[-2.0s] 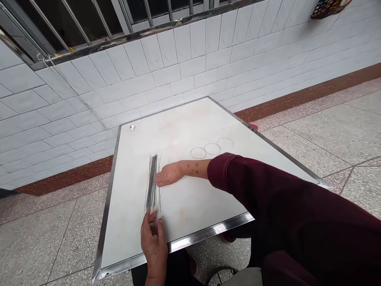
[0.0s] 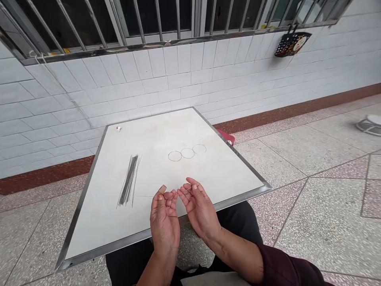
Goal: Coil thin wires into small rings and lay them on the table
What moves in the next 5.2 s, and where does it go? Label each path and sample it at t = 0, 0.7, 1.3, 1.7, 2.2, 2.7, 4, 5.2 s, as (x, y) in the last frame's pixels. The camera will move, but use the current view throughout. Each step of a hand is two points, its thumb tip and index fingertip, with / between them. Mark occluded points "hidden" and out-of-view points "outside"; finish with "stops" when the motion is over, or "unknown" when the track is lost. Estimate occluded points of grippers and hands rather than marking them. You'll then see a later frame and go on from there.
thin metal wire: (177, 195) (176, 214) (176, 240) (178, 236) (180, 237) (180, 236) (185, 230) (182, 230)
left hand: (162, 194)/(163, 188) (160, 201)/(166, 194) (160, 220)/(170, 240) (158, 224)/(170, 228) (170, 230)/(180, 241) (172, 230)/(182, 232) (173, 228)/(174, 245) (171, 227)/(170, 245)
right hand: (195, 184)/(189, 180) (190, 188)/(182, 178) (187, 211)/(173, 210) (186, 214)/(170, 204) (188, 225)/(169, 222) (185, 224)/(168, 220) (178, 213)/(182, 217) (191, 278)/(168, 207)

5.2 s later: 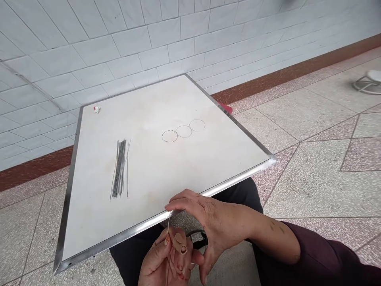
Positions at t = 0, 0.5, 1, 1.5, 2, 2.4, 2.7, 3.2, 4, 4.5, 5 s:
thin metal wire: (187, 234) (188, 233) (190, 240) (197, 247) (197, 242) (195, 243) (196, 246) (197, 246) (200, 243) (205, 248) (203, 250)
left hand: (172, 233)/(174, 257) (171, 231)/(169, 252) (172, 232)/(174, 248) (175, 240)/(177, 259) (177, 241)/(179, 267) (175, 240)/(175, 265) (176, 242)/(180, 260) (179, 241)/(188, 255) (178, 237)/(193, 247) (187, 246)/(195, 247) (182, 244)/(190, 262)
right hand: outside/(165, 209) outside/(172, 215) outside/(170, 214) outside/(175, 216) (187, 225)/(186, 224) (188, 222)/(187, 224) (184, 228)/(180, 227) (184, 239)/(175, 241) (186, 235)/(180, 244) (187, 241)/(185, 246) (187, 240)/(182, 237)

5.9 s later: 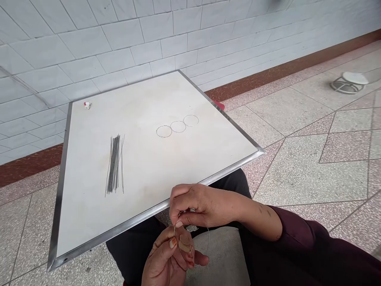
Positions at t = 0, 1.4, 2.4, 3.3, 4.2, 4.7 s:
thin metal wire: (192, 234) (170, 231) (160, 210) (161, 208) (167, 213) (169, 223)
left hand: (177, 236)/(185, 253) (154, 229)/(154, 236) (151, 217)/(148, 222) (151, 222)/(146, 220) (155, 222)/(154, 226) (157, 226)/(152, 230)
right hand: (178, 225)/(177, 230) (175, 208)/(179, 209) (176, 216)/(176, 216) (179, 213)/(177, 212) (182, 209)/(185, 211) (187, 217)/(176, 212)

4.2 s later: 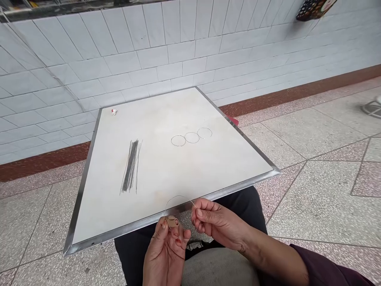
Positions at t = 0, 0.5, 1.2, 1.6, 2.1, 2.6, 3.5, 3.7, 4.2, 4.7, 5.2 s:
thin metal wire: (180, 214) (182, 224) (196, 234) (206, 246) (206, 247) (206, 249) (207, 245) (208, 244) (206, 240) (206, 242) (207, 244)
left hand: (168, 221)/(167, 225) (169, 225)/(165, 227) (183, 233)/(184, 243) (192, 241)/(194, 253) (192, 242)/(197, 255) (193, 242)/(197, 256) (192, 238)/(199, 250) (193, 238)/(197, 257) (188, 238)/(194, 253) (189, 238)/(193, 255) (192, 241)/(196, 261)
right hand: (196, 211)/(197, 215) (200, 219)/(189, 214) (202, 203)/(193, 214) (196, 226)/(194, 228) (197, 232)/(188, 234) (197, 230)/(187, 237) (194, 233)/(188, 232) (196, 227)/(190, 231) (194, 229)/(193, 221) (196, 224)/(195, 227) (195, 226)/(195, 231)

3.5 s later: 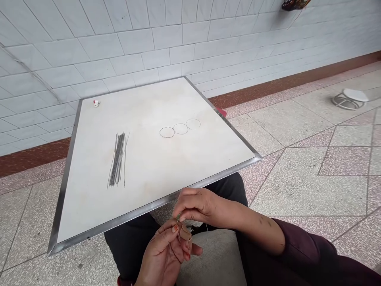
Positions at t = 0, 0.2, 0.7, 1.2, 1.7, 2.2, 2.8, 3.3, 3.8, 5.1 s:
thin metal wire: (193, 229) (193, 228) (191, 225) (192, 227) (192, 228) (181, 224) (181, 225) (178, 225) (179, 230) (190, 228)
left hand: (179, 225)/(185, 234) (179, 225)/(183, 241) (175, 225)/(180, 238) (175, 225)/(179, 240) (179, 227)/(182, 245) (165, 227)/(167, 237) (166, 228)/(169, 231) (161, 230)/(161, 225) (163, 230)/(166, 235) (177, 227)/(180, 228)
right hand: (180, 220)/(174, 219) (182, 214)/(177, 218) (180, 216)/(179, 209) (182, 211)/(181, 214) (181, 213)/(181, 217) (188, 202)/(180, 200) (183, 208)/(180, 201) (184, 206)/(177, 206) (181, 227)/(171, 201) (179, 222)/(170, 224)

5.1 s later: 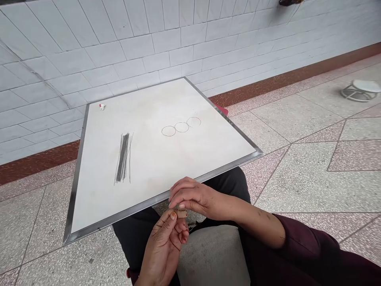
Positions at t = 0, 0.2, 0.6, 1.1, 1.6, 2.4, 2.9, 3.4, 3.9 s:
thin metal wire: (189, 213) (191, 214) (195, 215) (196, 215) (194, 218) (167, 201) (165, 199) (164, 196) (169, 179)
left hand: (177, 213)/(181, 215) (180, 214)/(185, 216) (181, 218)/(183, 217) (183, 218)/(188, 217) (182, 220)/(188, 219) (156, 206)/(155, 210) (157, 212)/(151, 208) (155, 208)/(149, 207) (158, 188)/(156, 182)
right hand: (178, 207)/(170, 210) (179, 208)/(174, 214) (181, 207)/(176, 214) (182, 210)/(177, 215) (182, 207)/(178, 215) (186, 192)/(181, 192) (176, 212)/(175, 201) (176, 207)/(178, 198) (178, 176)/(180, 179)

